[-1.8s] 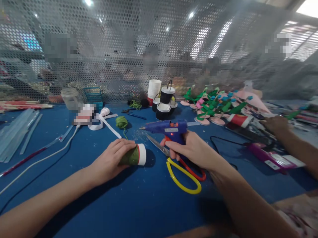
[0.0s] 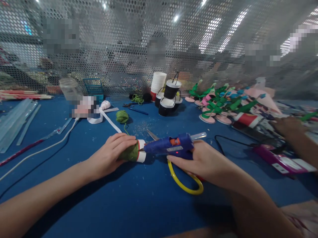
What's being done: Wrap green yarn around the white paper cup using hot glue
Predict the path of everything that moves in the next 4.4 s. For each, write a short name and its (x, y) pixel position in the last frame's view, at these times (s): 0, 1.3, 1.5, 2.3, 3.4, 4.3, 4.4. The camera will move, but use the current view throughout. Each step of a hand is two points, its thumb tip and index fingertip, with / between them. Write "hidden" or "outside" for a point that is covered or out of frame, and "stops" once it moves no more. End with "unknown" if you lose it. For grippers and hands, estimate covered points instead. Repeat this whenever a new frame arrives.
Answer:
yarn-wrapped paper cup: (133, 151) (135, 153) (135, 152) (132, 150) (137, 152) stops
blue hot glue gun: (171, 146) (171, 140) (170, 139) (173, 148) (175, 140) stops
left hand: (129, 156)/(138, 144) (125, 153)/(138, 146) (125, 153)/(138, 146) (129, 156)/(136, 140) (126, 156)/(141, 150) stops
right hand: (166, 155)/(183, 163) (166, 151)/(185, 162) (166, 150)/(184, 161) (169, 158)/(176, 165) (169, 150)/(185, 161) (169, 149)/(188, 159) (169, 150)/(188, 160)

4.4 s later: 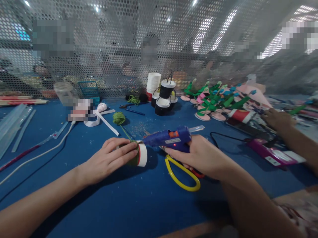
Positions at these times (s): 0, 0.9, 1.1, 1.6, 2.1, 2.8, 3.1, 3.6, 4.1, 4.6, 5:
yarn-wrapped paper cup: (135, 155) (133, 152) (134, 155) (136, 158) (137, 160) (139, 163) (139, 161) (136, 159) (133, 161) (135, 162) (137, 166)
blue hot glue gun: (169, 139) (163, 117) (157, 122) (158, 125) stops
left hand: (124, 158)/(138, 153) (124, 155)/(135, 148) (125, 155)/(136, 150) (126, 159)/(139, 154) (132, 166)/(140, 152) (135, 171)/(143, 155) (130, 166)/(142, 156) (137, 179)/(139, 148) (135, 173)/(135, 149) stops
right hand: (165, 149)/(184, 159) (164, 119)/(170, 129) (158, 121)/(161, 130) (139, 127)/(143, 137) (138, 131)/(140, 135) (138, 134)/(141, 139) (136, 137)/(141, 142) (138, 136)/(145, 142) (136, 141)/(142, 146) (136, 141)/(142, 146) (135, 145)/(139, 149)

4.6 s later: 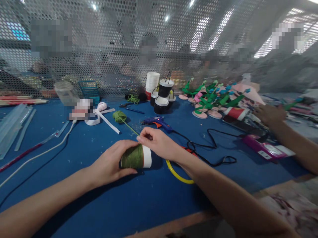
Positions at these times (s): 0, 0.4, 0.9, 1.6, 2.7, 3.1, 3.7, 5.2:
yarn-wrapped paper cup: (136, 157) (138, 161) (138, 161) (135, 156) (127, 151) (137, 140) (131, 146) (131, 147)
blue hot glue gun: (158, 122) (158, 122) (158, 122) (157, 121) (161, 132) (172, 122) (166, 135) (167, 142)
left hand: (136, 168)/(139, 145) (135, 170)/(144, 149) (134, 170)/(143, 150) (132, 164)/(141, 146) (126, 163)/(129, 143) (136, 149)/(141, 134) (128, 151)/(135, 140) (131, 155)/(135, 140)
right hand: (137, 137)/(143, 142) (136, 141)/(139, 145) (132, 142)/(138, 141) (158, 123)/(160, 123) (155, 142)/(161, 147) (161, 131)/(162, 138) (158, 146)/(167, 154) (162, 152)/(172, 159)

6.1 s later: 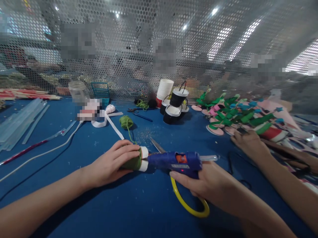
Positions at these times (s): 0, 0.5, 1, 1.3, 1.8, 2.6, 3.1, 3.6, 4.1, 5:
yarn-wrapped paper cup: (135, 159) (135, 158) (136, 160) (137, 160) (136, 159) (135, 159) (132, 153) (136, 159) (137, 160) (140, 164)
blue hot glue gun: (178, 162) (179, 162) (176, 153) (177, 154) (176, 155) (178, 161) (178, 129) (161, 133) (169, 134) (169, 134)
left hand: (132, 167)/(140, 155) (132, 166)/(141, 155) (132, 167)/(141, 156) (133, 167)/(142, 157) (133, 167)/(142, 156) (132, 166)/(140, 155) (132, 163)/(137, 149) (132, 169)/(140, 157) (135, 172)/(143, 159) (136, 176)/(145, 163)
right hand: (176, 173)/(177, 183) (172, 171)/(185, 186) (167, 162)/(177, 174) (167, 164)/(178, 175) (167, 166)/(177, 176) (169, 171)/(179, 179) (175, 135)/(176, 135) (159, 131)/(160, 140) (140, 132)/(141, 140) (141, 138)/(144, 146)

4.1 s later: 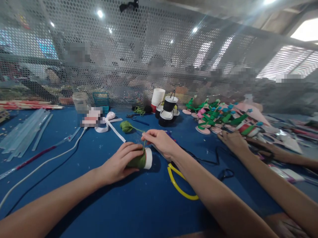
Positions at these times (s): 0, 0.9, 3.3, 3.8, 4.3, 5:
yarn-wrapped paper cup: (140, 159) (142, 161) (135, 132) stops

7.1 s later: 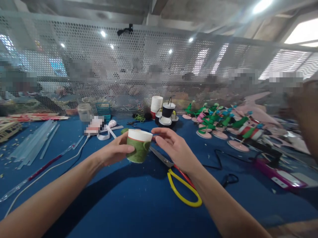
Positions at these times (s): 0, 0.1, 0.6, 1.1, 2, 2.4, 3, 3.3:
yarn-wrapped paper cup: (138, 146) (138, 146) (142, 143) (139, 148) (137, 161) (134, 166) (135, 166) (140, 164)
left hand: (136, 149)/(143, 134) (137, 148)/(141, 138) (137, 147)/(148, 134) (142, 164)/(138, 132) (137, 173)/(139, 153) (139, 157)/(138, 152) (134, 180)/(138, 156) (134, 175)/(143, 151)
right hand: (156, 137)/(152, 132) (157, 136)/(153, 131) (162, 129)/(149, 135) (146, 149)/(147, 153) (146, 163)/(147, 165) (143, 167)/(143, 169) (151, 150)/(153, 159) (163, 138)/(164, 136)

